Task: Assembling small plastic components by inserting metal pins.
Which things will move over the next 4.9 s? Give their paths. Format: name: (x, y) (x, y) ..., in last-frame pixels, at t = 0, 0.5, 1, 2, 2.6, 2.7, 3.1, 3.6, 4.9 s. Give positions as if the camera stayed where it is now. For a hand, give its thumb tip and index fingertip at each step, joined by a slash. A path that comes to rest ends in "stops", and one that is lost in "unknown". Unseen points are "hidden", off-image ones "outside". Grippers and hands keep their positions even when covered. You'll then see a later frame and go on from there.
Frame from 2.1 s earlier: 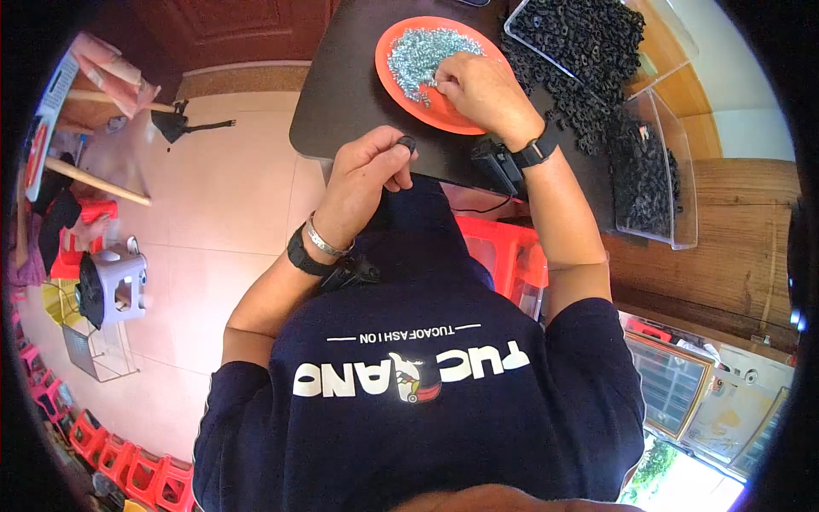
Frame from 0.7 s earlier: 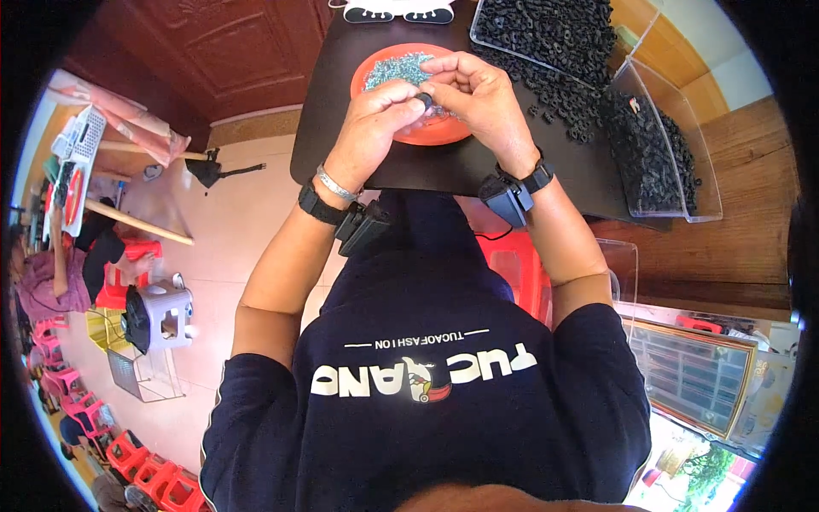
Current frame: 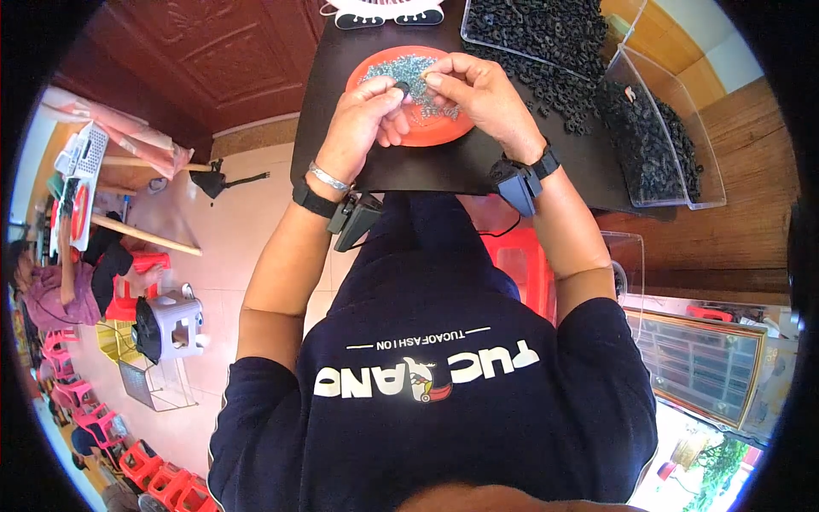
black plastic clip body: (402, 88) (412, 98) (405, 111) (368, 148) (376, 158) (377, 159) (376, 162) (375, 158) (398, 163)
small silver metal pin: (424, 77) (420, 89) (410, 106) hidden hidden hidden hidden hidden hidden
small black plastic clip lever: hidden hidden hidden (525, 107) (520, 101) (519, 100) (518, 98) (519, 92) (403, 158)
left hand: (398, 93)/(409, 103) (409, 102)/(419, 107) (400, 116)/(411, 117) (358, 148)/(373, 154) (371, 160)/(384, 166) (371, 160)/(384, 166) (371, 162)/(384, 168) (371, 160)/(385, 164) (396, 172)/(399, 163)
right hand: (428, 79)/(423, 82) (429, 89)/(425, 90) (423, 110)/(419, 108) (542, 114)/(539, 111) (525, 103)/(530, 100) (525, 102)/(528, 99) (527, 101)/(533, 99) (528, 93)/(517, 86) (409, 157)/(403, 153)

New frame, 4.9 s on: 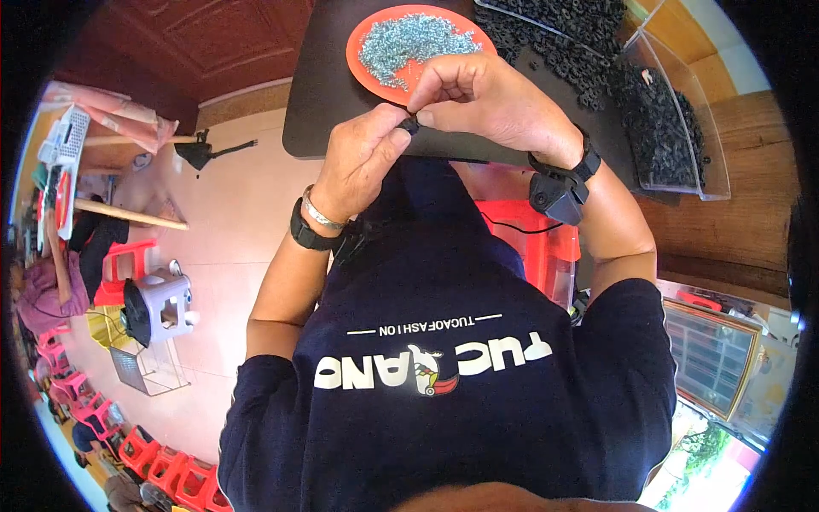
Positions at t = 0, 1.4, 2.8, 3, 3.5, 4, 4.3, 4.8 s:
black plastic clip body: (407, 125) (387, 126) (411, 91) (413, 96) (411, 98) (410, 103) (418, 118) hidden
small black plastic clip lever: (415, 120) (393, 119) (416, 89) (418, 93) (413, 90) (415, 100) (423, 115) hidden
left hand: (405, 135)/(407, 126) (384, 126)/(394, 133) (406, 94)/(426, 92) (406, 96)/(427, 97) (397, 97)/(430, 99) (400, 102)/(427, 100) (407, 117)/(433, 125) (419, 99)/(451, 110)
right hand: (422, 119)/(414, 115) (408, 113)/(401, 113) (416, 110)/(415, 87) (415, 113)/(412, 90) (415, 114)/(410, 83) (415, 119)/(411, 90) (428, 130)/(424, 102) (618, 50)/(639, 37)

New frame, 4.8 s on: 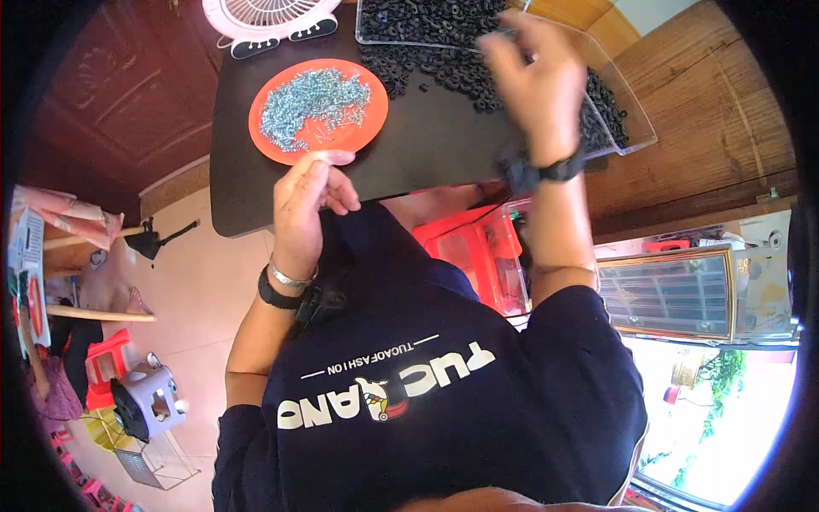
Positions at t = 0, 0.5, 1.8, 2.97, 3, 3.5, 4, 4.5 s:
black plastic clip body: hidden hidden (430, 55) (312, 196) (312, 198) (307, 202) (293, 193) (295, 177)
left hand: (318, 159)/(351, 159) (246, 158)/(266, 156) (261, 166)/(276, 167) (304, 199)/(321, 212) (304, 201)/(321, 214) (299, 202)/(316, 210) (290, 198)/(306, 204) (295, 182)/(305, 189)
right hand: (500, 49)/(519, 27) (452, 73)/(449, 63) (436, 56)/(428, 53) (326, 209)/(320, 194) (325, 212)/(319, 195) (329, 200)/(324, 189) (332, 120)/(329, 117) (340, 113)/(340, 109)

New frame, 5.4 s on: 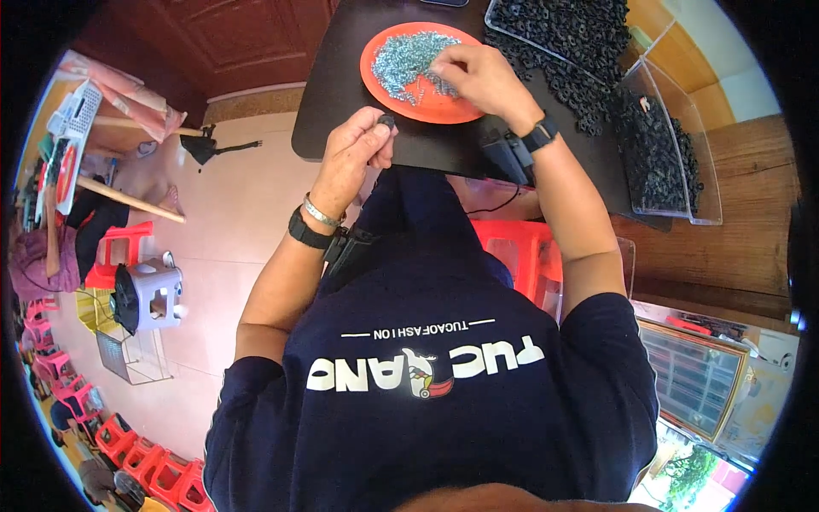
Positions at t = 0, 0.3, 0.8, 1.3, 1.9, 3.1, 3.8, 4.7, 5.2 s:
black plastic clip body: (386, 122) (414, 117) (417, 130) (398, 136) (403, 134) (421, 147) (402, 118) (403, 127) (407, 137)
small silver metal pin: (431, 70) (436, 89) (422, 123) hidden hidden hidden hidden hidden hidden
small black plastic clip lever: hidden hidden hidden hidden (519, 78) (428, 143) (406, 108) (405, 119) hidden
left hand: (384, 126)/(394, 134) (414, 123)/(418, 128) (419, 137)/(422, 136) (397, 137)/(403, 146) (400, 137)/(406, 144) (422, 154)/(414, 154) (393, 117)/(411, 126) (394, 125)/(409, 135) (396, 136)/(410, 145)
right hand: (437, 68)/(439, 72) (444, 83)/(434, 87) (436, 133)/(432, 124) (523, 80)/(524, 71) (520, 81)/(524, 75) (438, 144)/(429, 139) (406, 140)/(405, 111) (400, 148)/(404, 113) (410, 151)/(421, 140)

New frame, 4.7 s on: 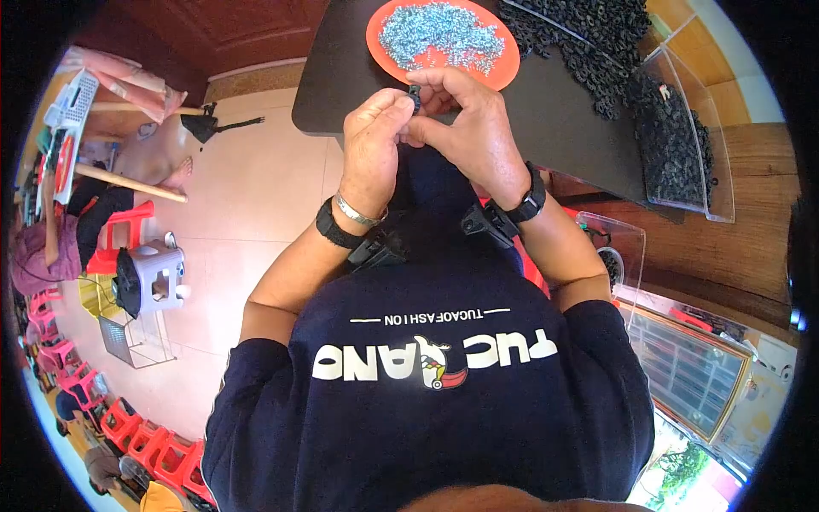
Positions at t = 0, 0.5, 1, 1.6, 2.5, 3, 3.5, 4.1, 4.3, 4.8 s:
black plastic clip body: hidden hidden hidden hidden (538, 38) (472, 94) (403, 111) (400, 105) (406, 93) (430, 88)
right hand: (410, 122)/(415, 85) (421, 126)/(433, 114) (667, 72)/(686, 67) (543, 49)/(543, 38) (541, 42)/(545, 36) (482, 88)/(471, 83) (453, 76)/(448, 70) (456, 46)/(455, 42) (461, 49)/(459, 44) (456, 46)/(452, 48)

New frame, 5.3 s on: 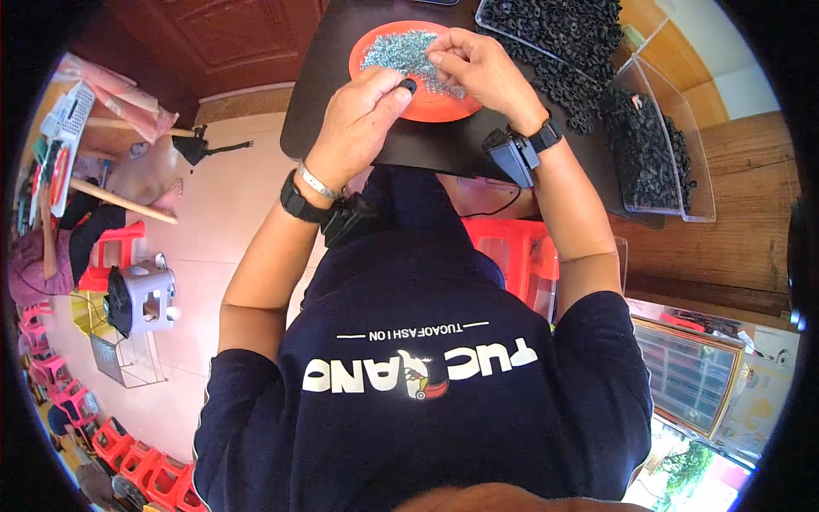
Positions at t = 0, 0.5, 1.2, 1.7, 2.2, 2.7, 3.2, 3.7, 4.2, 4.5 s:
black plastic clip body: (408, 86) (419, 68) (424, 71) (421, 87) (363, 106) (365, 125) (370, 125) (401, 126) (403, 139) (400, 137)
small silver metal pin: (427, 56) (437, 40) (429, 52) hidden hidden hidden hidden hidden hidden hidden
small black plastic clip lever: hidden hidden hidden hidden hidden hidden (534, 72) (447, 101) (410, 133) (406, 133)
left hand: (404, 95)/(406, 86) (416, 78)/(418, 74) (419, 80)/(412, 75) (418, 94)/(417, 91) (360, 109)/(367, 122) (361, 126)/(369, 138) (365, 127)/(372, 137) (396, 130)/(405, 136) (402, 146)/(405, 144) (401, 145)/(397, 147)
right hand: (431, 58)/(430, 56) (438, 40)/(433, 38) (433, 54)/(427, 49) (420, 72)/(419, 68) (534, 63)/(532, 64) (545, 86)/(545, 77) (535, 72)/(533, 70) (457, 98)/(442, 94) (421, 133)/(411, 129) (418, 126)/(408, 124)

